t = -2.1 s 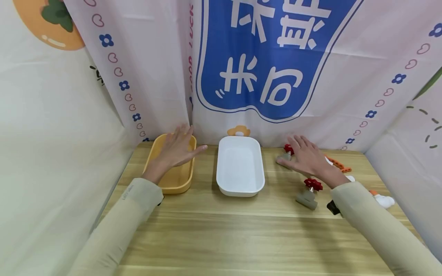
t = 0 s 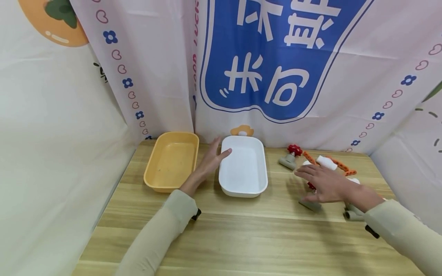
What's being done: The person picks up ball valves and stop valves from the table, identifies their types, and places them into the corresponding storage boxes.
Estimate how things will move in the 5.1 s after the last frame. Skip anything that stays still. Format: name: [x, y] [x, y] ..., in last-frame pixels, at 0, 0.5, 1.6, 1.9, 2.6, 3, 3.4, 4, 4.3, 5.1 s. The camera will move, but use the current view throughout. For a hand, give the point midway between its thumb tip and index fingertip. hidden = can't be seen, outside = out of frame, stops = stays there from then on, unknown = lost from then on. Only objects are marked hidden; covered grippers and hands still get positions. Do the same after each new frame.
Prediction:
gray stop valve with red handwheel: [311, 199] [311, 199] [309, 199] [310, 199] [309, 198] [307, 197] [306, 189] [298, 176] [291, 172] [271, 159]
left hand: [219, 142] [225, 147] [227, 152] unknown
right hand: [292, 185] [294, 191] [297, 199] [297, 199] [297, 198] [295, 197] [293, 189] [286, 178] [280, 173] [259, 161]

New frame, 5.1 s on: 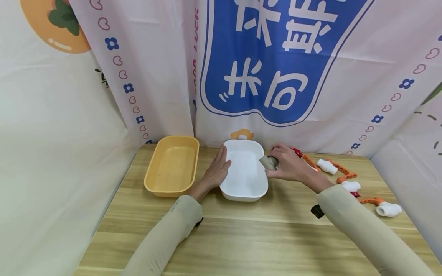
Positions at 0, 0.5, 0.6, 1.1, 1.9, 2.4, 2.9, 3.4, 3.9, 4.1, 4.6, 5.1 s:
gray stop valve with red handwheel: [271, 162] [260, 154] [257, 153] [248, 148] [242, 149] [241, 151] [240, 154] [241, 157] stops
right hand: [259, 164] [249, 157] [247, 156] [239, 152] [233, 154] [233, 156] [233, 159] [231, 155] [232, 150] [235, 147] [243, 147] [253, 150]

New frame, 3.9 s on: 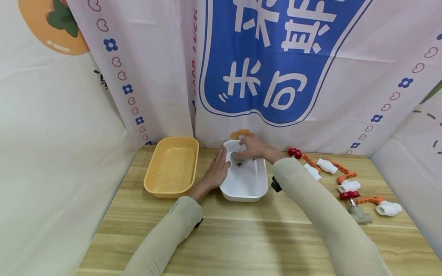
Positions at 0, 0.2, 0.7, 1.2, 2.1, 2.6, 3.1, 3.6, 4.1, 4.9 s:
gray stop valve with red handwheel: [293, 155] [293, 155] [293, 155] [293, 155] [293, 155] [293, 155] [286, 162] stops
right hand: [231, 150] [234, 147] [243, 147] [252, 150] [267, 156] [273, 160] [276, 163] stops

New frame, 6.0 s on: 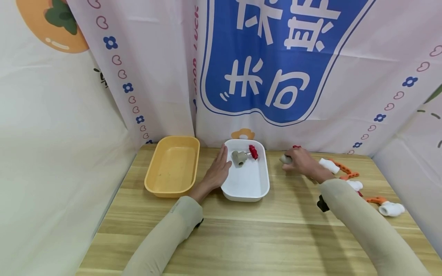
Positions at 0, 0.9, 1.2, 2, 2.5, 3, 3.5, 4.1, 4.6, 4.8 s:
gray stop valve with red handwheel: [289, 157] [282, 154] [277, 154] [264, 156] [255, 162] [249, 170] [248, 173] [248, 179] stops
right hand: [280, 164] [269, 161] [263, 161] [252, 164] [245, 169] [241, 176] [239, 179] [235, 174] [238, 169] [239, 167]

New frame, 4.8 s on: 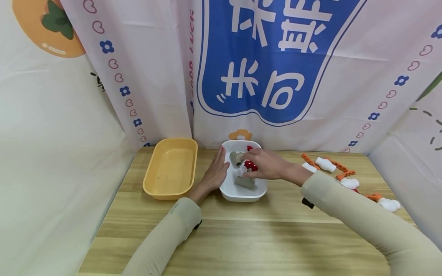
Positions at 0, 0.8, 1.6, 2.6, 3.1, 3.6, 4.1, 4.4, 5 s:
right hand: [237, 168] [255, 163] [280, 166] [312, 177] [326, 187] [331, 192] stops

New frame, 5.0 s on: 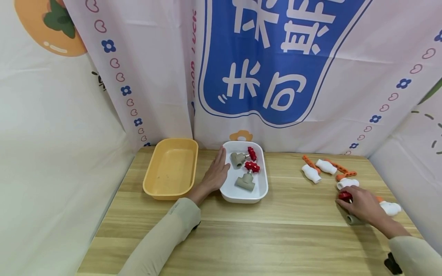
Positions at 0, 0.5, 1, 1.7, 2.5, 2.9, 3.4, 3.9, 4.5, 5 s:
gray stop valve with red handwheel: [352, 209] [352, 209] [350, 207] [340, 195] [320, 184] [312, 181] [300, 176] [280, 173] [261, 172] [250, 178]
right hand: [332, 197] [332, 199] [332, 193] [324, 182] [303, 170] [295, 167] [283, 161] [263, 158] [245, 157] [236, 165]

